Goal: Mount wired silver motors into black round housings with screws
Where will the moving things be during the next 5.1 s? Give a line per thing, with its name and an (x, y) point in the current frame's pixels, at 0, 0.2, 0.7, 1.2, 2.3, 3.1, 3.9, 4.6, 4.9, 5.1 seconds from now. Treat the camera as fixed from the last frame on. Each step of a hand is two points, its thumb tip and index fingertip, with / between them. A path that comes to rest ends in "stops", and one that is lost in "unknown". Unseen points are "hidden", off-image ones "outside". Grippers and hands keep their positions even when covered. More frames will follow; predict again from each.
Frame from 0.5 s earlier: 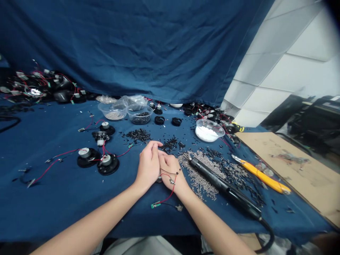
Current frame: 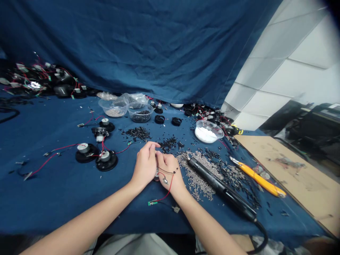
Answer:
silver motor with red and black wires: (156, 176) (157, 176) (157, 176) (157, 179) (158, 177) (153, 168) (157, 171) (155, 171) (156, 168) (158, 167)
left hand: (155, 145)/(161, 148) (156, 146)/(163, 149) (155, 146)/(163, 149) (156, 147)/(163, 148) (156, 147)/(162, 148) (156, 151)/(160, 153) (157, 160)/(159, 162) (159, 168)/(165, 157) (159, 175)/(166, 157) (161, 172)/(164, 154)
right hand: (159, 152)/(157, 168) (158, 152)/(157, 167) (158, 152)/(160, 167) (157, 153)/(157, 169) (156, 153)/(159, 167) (159, 155)/(157, 164) (152, 176)/(154, 167) (155, 178)/(155, 163) (157, 178)/(156, 163) (155, 189)/(159, 164)

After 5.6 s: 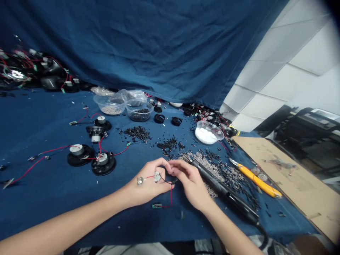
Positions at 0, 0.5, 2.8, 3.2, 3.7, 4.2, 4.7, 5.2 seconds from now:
left hand: (176, 185)/(170, 173) (172, 182)/(174, 183) (162, 187)/(165, 186) (159, 186)/(154, 186) (156, 184)/(144, 185) (159, 183)/(150, 185) (157, 187)/(148, 189) (158, 144)/(164, 146)
right hand: (173, 169)/(166, 166) (168, 174)/(168, 168) (153, 176)/(147, 163) (158, 160)/(150, 159) (149, 152)/(142, 163) (151, 153)/(145, 163) (150, 153)/(145, 164) (153, 154)/(150, 164)

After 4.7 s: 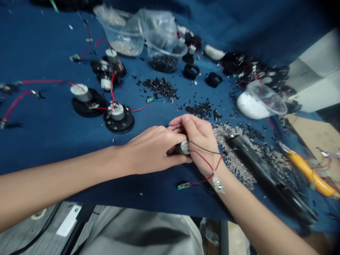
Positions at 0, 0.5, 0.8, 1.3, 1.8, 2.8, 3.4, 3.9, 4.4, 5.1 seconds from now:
silver motor with red and black wires: (183, 147) (182, 152) (187, 149) (182, 152) (183, 152) (177, 135) (184, 144) (184, 147) (184, 155) (250, 163)
black round housing: (191, 72) (191, 72) (191, 72) (191, 72) (191, 72) (191, 72) (191, 72) (191, 72) (191, 72) (195, 55)
left hand: (187, 159)/(175, 159) (196, 101)/(204, 106) (196, 101)/(204, 106) (190, 104)/(200, 109) (186, 108)/(197, 111) (186, 108)/(192, 104) (183, 131)/(183, 126) (189, 139)/(180, 140) (193, 145)/(180, 143) (214, 72)/(211, 59)
right hand: (184, 113)/(173, 127) (188, 115)/(181, 128) (198, 109)/(181, 122) (195, 108)/(181, 130) (192, 111)/(185, 133) (182, 108)/(175, 117) (181, 152)/(180, 130) (182, 158)/(185, 139) (190, 149)/(191, 144) (281, 141)/(239, 139)

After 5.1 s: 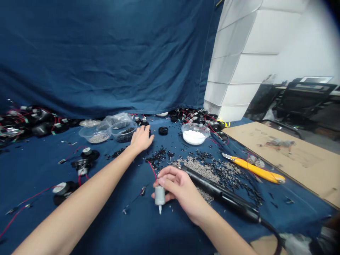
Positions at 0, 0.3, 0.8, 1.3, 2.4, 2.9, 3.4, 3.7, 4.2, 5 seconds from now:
silver motor with red and black wires: (160, 196) (170, 198) (166, 212) (162, 207) (166, 179) (139, 171) (134, 174) (134, 174) (137, 174) (137, 171)
black round housing: (144, 127) (146, 125) (145, 154) outside (111, 183) (124, 174) (125, 176) (123, 176) (125, 174) (132, 181)
left hand: (155, 134)/(152, 128) (157, 129)/(152, 126) (153, 132)/(163, 151) outside/(29, 252) (104, 164)/(127, 180) (118, 159)/(135, 171) (120, 162)/(131, 181) (119, 161)/(132, 180) (120, 161)/(131, 183) (135, 166)/(141, 178)
right hand: (158, 179)/(160, 179) (167, 186)/(166, 187) (164, 214)/(160, 198) (160, 207)/(161, 209) (173, 167)/(162, 169) (132, 177)/(137, 167) (131, 178)/(132, 172) (128, 175)/(135, 170) (130, 179)/(135, 170) (134, 174)/(139, 168)

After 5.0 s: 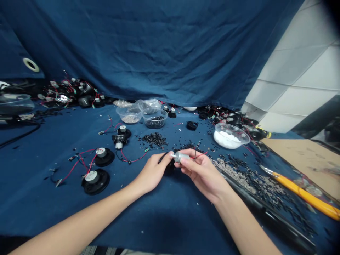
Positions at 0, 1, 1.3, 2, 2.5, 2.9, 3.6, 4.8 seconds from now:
silver motor with red and black wires: (181, 157) (178, 155) (178, 154) (201, 145) (185, 176) (178, 178) (178, 184) hidden
black round housing: (168, 164) (176, 185) (176, 185) (176, 185) (176, 185) (176, 185) (174, 190) (224, 214)
left hand: (174, 151)/(175, 164) (178, 162)/(179, 163) (179, 161)/(178, 163) (173, 162)/(176, 163) (171, 158)/(172, 157) (171, 158)/(172, 162) (164, 203)/(180, 178) (244, 235)/(269, 212)
right hand: (181, 159)/(180, 154) (178, 156)/(176, 150) (177, 157)/(177, 150) (203, 142)/(202, 143) (178, 173)/(183, 178) (172, 183)/(183, 182) (173, 191)/(181, 189) (221, 201)/(207, 192)

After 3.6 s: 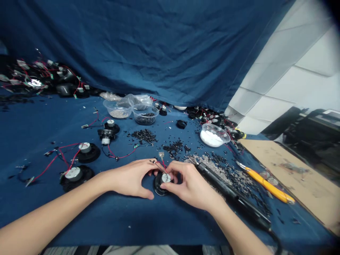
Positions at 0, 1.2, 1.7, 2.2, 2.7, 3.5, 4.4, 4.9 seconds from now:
black round housing: (163, 184) (209, 201) (209, 191) (209, 191) (209, 194) (206, 185) (211, 199) (208, 202)
left hand: (152, 198)/(168, 173) (223, 217)/(243, 196) (212, 202)/(237, 179) (213, 206)/(236, 187) (213, 210)/(235, 192) (217, 202)/(228, 179) (222, 210)/(233, 194) (222, 218)/(232, 198)
right hand: (162, 186)/(170, 183) (206, 190)/(194, 183) (210, 187)/(202, 182) (210, 196)/(196, 178) (199, 194)/(190, 169) (200, 186)/(194, 171) unknown

